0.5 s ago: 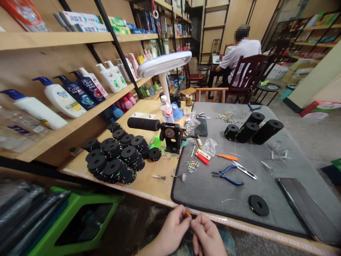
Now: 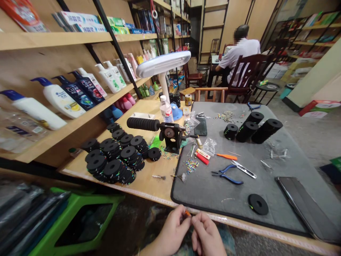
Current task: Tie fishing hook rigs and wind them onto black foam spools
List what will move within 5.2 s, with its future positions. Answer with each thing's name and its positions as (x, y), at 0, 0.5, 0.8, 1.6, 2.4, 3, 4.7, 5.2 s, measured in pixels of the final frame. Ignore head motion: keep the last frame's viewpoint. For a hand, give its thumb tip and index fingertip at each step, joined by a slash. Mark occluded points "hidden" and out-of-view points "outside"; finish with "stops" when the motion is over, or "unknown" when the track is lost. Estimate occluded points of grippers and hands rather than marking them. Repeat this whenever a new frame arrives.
orange-tipped bunch of wire threaders: (186, 213) (188, 214) (187, 213) (186, 210) (186, 212) (188, 213) (173, 191) (180, 200)
left hand: (191, 216)/(188, 221) (192, 218)/(191, 222) (193, 216)/(189, 220) (191, 212)/(187, 219) (190, 213)/(187, 220) (191, 216)/(189, 221) (178, 193)/(176, 195) (183, 212)/(183, 208)
right hand: (193, 214)/(193, 225) (192, 213)/(192, 219) (194, 212)/(194, 219) (197, 210)/(197, 220) (194, 212)/(194, 222) (196, 208)/(196, 217) (189, 223)/(195, 230) (197, 206)/(195, 212)

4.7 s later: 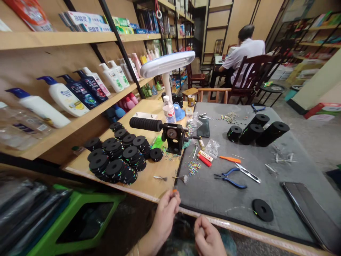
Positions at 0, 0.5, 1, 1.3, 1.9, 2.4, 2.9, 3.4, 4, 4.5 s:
orange-tipped bunch of wire threaders: (174, 193) (182, 202) (184, 206) (184, 203) (179, 201) (179, 205) (178, 204) (181, 196) (186, 198) (191, 195)
left hand: (180, 195)/(178, 197) (185, 216)/(184, 211) (187, 216)/(185, 213) (187, 206)/(184, 211) (182, 210)/(183, 206) (192, 204)/(189, 209) (189, 204)/(188, 212) (185, 206)/(188, 195) (186, 208)/(190, 188) (190, 201)/(190, 191)
right hand: (191, 227)/(196, 234) (199, 209)/(197, 216) (189, 209)/(189, 215) (190, 208)/(191, 216) (195, 208)/(192, 218) (190, 214)/(190, 225) (188, 212)/(187, 199) (194, 198)/(195, 208) (187, 200)/(184, 206) (189, 198)/(190, 205)

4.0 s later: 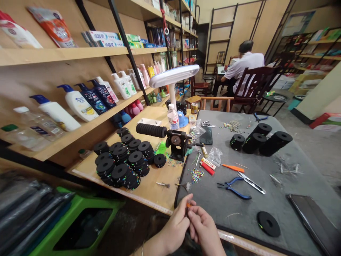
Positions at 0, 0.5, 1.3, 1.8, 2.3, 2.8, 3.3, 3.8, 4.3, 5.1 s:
orange-tipped bunch of wire threaders: (189, 207) (194, 204) (197, 202) (196, 202) (198, 203) (198, 203) (200, 202) stops
left hand: (188, 218)/(193, 196) (192, 210)/(193, 199) (193, 205)/(191, 211) (192, 201)/(191, 208) (194, 205)/(190, 207) (198, 203)/(195, 209) (197, 202)/(195, 208) (198, 207)/(197, 212) (204, 206)/(197, 206) (203, 209)/(197, 211)
right hand: (190, 208)/(186, 216) (192, 206)/(192, 215) (196, 205)/(196, 213) (197, 205)/(196, 214) (198, 204)/(198, 213) (197, 205)/(198, 214) (200, 203)/(199, 213) (201, 201)/(202, 212) (199, 205)/(201, 210) (201, 206)/(202, 213)

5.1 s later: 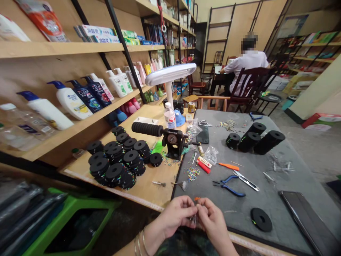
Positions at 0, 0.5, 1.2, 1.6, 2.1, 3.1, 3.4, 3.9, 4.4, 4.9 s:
orange-tipped bunch of wire threaders: (197, 201) (197, 199) (196, 196) (197, 196) (184, 176) (174, 167) stops
gray bunch of wire threaders: (160, 183) (160, 183) (160, 183) (160, 183) (160, 183) (160, 183) (160, 183) (162, 184) (180, 224) (180, 224)
left hand: (198, 207)/(193, 208) (198, 208)/(193, 209) (197, 206)/(191, 209) (193, 205)/(193, 210) (180, 183)/(181, 186) (189, 210)/(189, 215) (182, 211)/(184, 219) (161, 186)/(164, 187) (185, 229)/(180, 232) (187, 228)/(181, 235)
right hand: (196, 203)/(197, 210) (197, 201)/(198, 207) (194, 200)/(193, 203) (194, 199)/(196, 204) (198, 197)/(196, 203) (191, 211)/(188, 219) (184, 222)/(185, 227) (191, 214)/(191, 221) (187, 225)/(188, 237) (185, 225)/(185, 234)

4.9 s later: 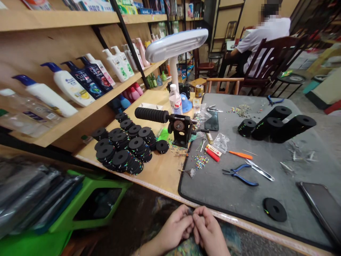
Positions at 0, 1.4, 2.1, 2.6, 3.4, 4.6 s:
gray bunch of wire threaders: (190, 212) (191, 214) (193, 215) (193, 213) (192, 215) (187, 205)
left hand: (196, 215)/(190, 219) (196, 217)/(189, 221) (198, 218)/(190, 222) (198, 216)/(192, 221) (199, 219)/(192, 220) (192, 207)/(189, 210)
right hand: (194, 211)/(194, 219) (192, 218)/(193, 228) (195, 215)/(196, 223) (196, 210)/(196, 217) (201, 209)/(200, 216) (192, 215)/(196, 225)

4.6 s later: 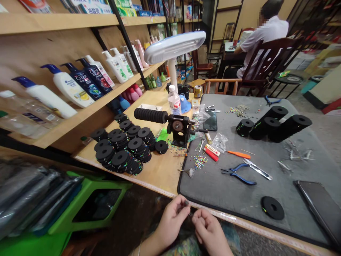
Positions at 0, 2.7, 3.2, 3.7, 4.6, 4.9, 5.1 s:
gray bunch of wire threaders: (185, 203) hidden (169, 175) (176, 201) stops
left hand: (191, 206)/(188, 209) (178, 164)/(180, 167) (176, 176)/(176, 177) (188, 200)/(185, 200) (188, 199)/(185, 202) stops

